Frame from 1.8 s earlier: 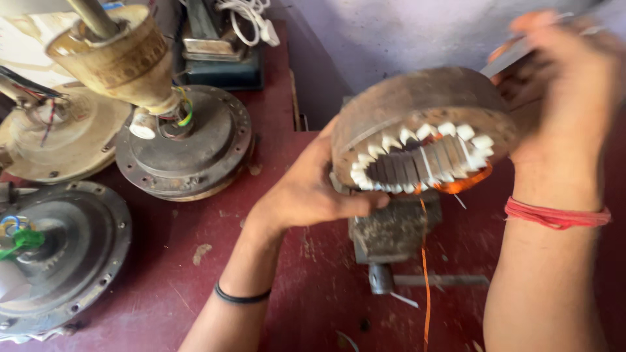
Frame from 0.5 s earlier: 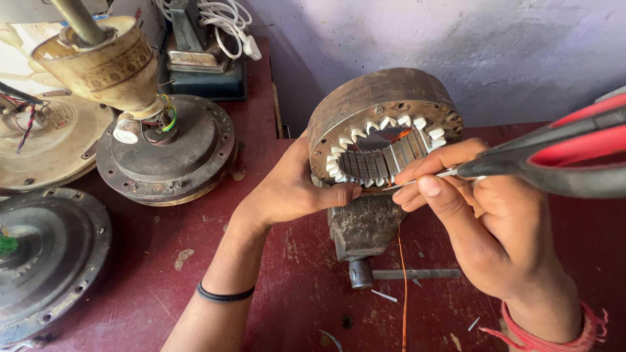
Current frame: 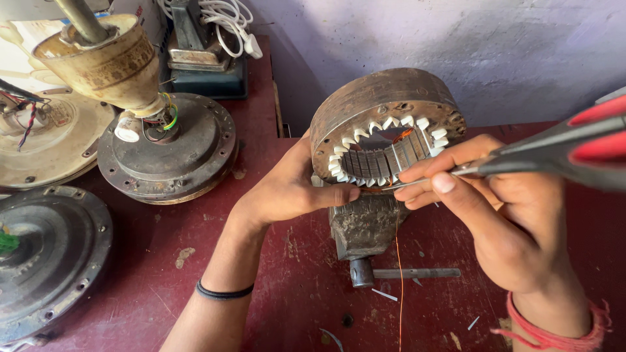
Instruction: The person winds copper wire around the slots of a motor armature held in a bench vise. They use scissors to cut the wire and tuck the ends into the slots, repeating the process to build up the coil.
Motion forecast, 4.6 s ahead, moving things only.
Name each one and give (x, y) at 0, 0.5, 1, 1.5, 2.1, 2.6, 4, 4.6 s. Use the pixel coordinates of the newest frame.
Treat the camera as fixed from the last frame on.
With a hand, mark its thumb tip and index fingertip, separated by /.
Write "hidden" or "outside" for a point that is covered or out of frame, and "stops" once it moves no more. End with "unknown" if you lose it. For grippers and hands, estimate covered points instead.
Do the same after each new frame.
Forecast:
red and black scissors: (528, 156) (516, 183) (508, 186) (499, 200) (507, 180) (496, 197) (512, 182) (553, 124)
left hand: (355, 198)/(358, 129) (356, 200)/(358, 126) (356, 198)/(362, 127) (355, 199)/(362, 127) (359, 195)/(364, 117) (357, 195)/(360, 116) (356, 195)/(359, 118) (353, 190)/(353, 119)
right hand: (445, 174)/(430, 174) (420, 190)/(404, 183) (435, 185)/(424, 176) (422, 190)/(420, 184) (443, 181)/(437, 177) (430, 197)/(429, 186) (441, 183)/(433, 178) (528, 126)/(520, 134)

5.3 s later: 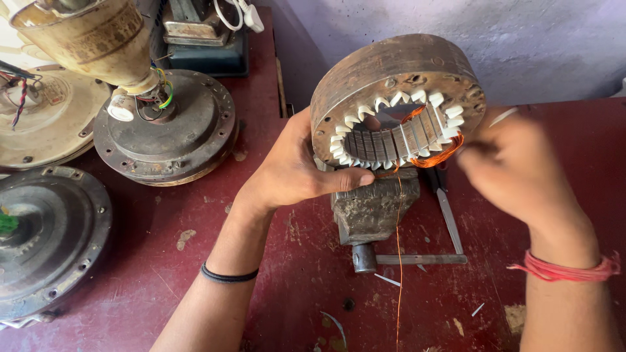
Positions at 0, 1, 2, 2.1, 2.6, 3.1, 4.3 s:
copper wire strand: (400, 264) (400, 264) (402, 328) (395, 332) outside outside outside
left hand: (368, 182)/(369, 120) (351, 184)/(353, 105) (342, 317)/(332, 282) (364, 332)/(358, 301) (446, 320)/(454, 279) (423, 282)/(424, 261) (389, 234)/(379, 210)
right hand: (453, 158)/(467, 145) (399, 181)/(404, 135) (420, 349)/(408, 315) outside outside outside (481, 203)/(488, 194)

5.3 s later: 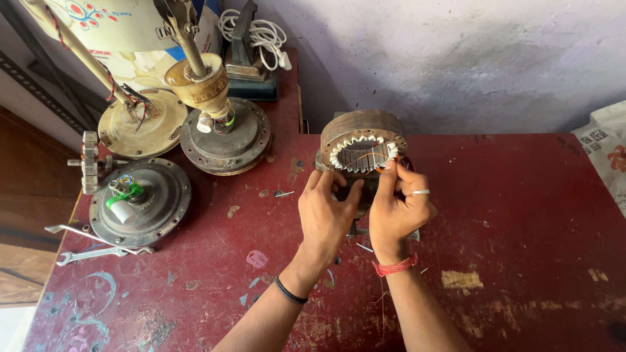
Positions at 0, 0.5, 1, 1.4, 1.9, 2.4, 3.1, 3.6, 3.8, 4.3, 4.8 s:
copper wire strand: (381, 279) (383, 279) (374, 158) (374, 155) (355, 169) (345, 169) (356, 170) (375, 292) (375, 291) (384, 294) (363, 173)
left hand: (360, 182)/(341, 184) (355, 179)/(337, 188) (303, 155)/(306, 152) (342, 97)/(365, 136) (338, 103)/(364, 126) (315, 130)/(345, 136) (352, 170)/(343, 146) (345, 177)/(342, 144) (345, 176)/(343, 142) (345, 177)/(343, 138) (353, 176)/(343, 133)
right hand: (390, 164)/(394, 168) (399, 158)/(402, 162) (392, 165)/(398, 172) (383, 160)/(387, 166) (348, 177)/(355, 168) (343, 177)/(346, 170) (355, 181)/(360, 171) (363, 168)/(367, 171) (362, 167)/(366, 170) (361, 172)/(365, 176) (367, 173)/(368, 183)

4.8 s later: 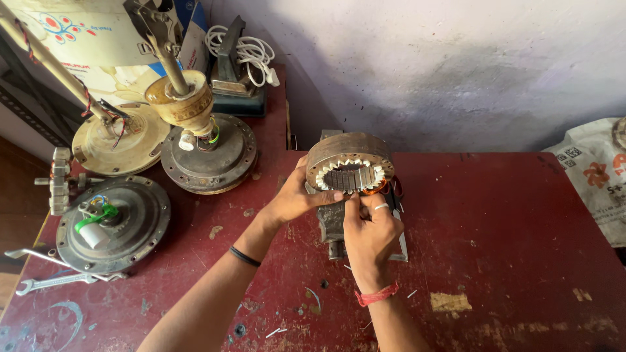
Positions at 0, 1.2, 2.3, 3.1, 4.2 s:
red and black scissors: (394, 205) (394, 205) (394, 213) (505, 215) (352, 170)
copper wire strand: (350, 194) (384, 291) (379, 296) stops
left hand: (340, 198)/(331, 153) (335, 190)/(331, 161) (334, 193)/(330, 165) stops
right hand: (354, 195)/(356, 206) (349, 203)/(344, 190) (398, 228)/(412, 225) (423, 212)/(420, 209) (353, 185)/(356, 186)

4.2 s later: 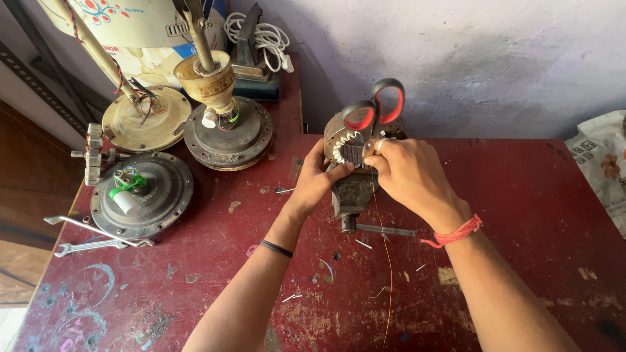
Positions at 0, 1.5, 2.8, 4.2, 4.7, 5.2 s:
red and black scissors: (373, 132) (447, 228) (441, 217) stops
copper wire strand: (389, 266) (389, 266) (367, 176) (377, 256) stops
left hand: (352, 165)/(347, 142) (351, 173)/(348, 137) (356, 172)/(350, 123) (350, 170)/(347, 131) (348, 172)/(343, 140) (350, 175)/(342, 147)
right hand: (370, 155)/(372, 157) (429, 239)/(429, 250) (368, 178)/(367, 190) (404, 164)/(403, 173) (422, 212)/(441, 238) (430, 240)/(433, 245)

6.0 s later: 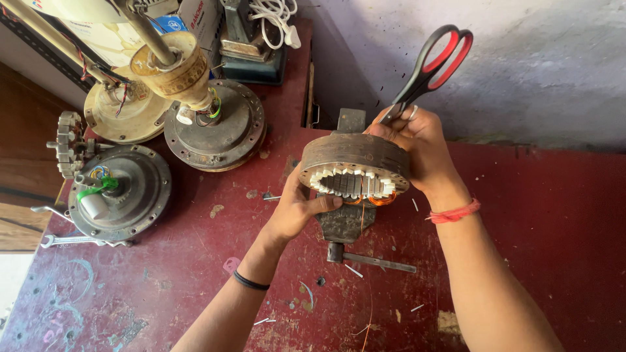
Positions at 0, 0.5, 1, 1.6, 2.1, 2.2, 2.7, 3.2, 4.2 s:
red and black scissors: (403, 101) (415, 112) (418, 115) (404, 99) (460, 214) (445, 251) (421, 309) stops
copper wire strand: (370, 284) (370, 284) (370, 284) (370, 284) (370, 284) (370, 284) (364, 329) outside outside
right hand: (376, 126)/(377, 125) (381, 137)/(381, 135) (381, 140)/(382, 137) (381, 127)/(385, 126) (443, 222)/(443, 229) (431, 260)/(431, 267) (365, 243)/(373, 243) (348, 207)/(357, 210) (356, 202)/(356, 205)

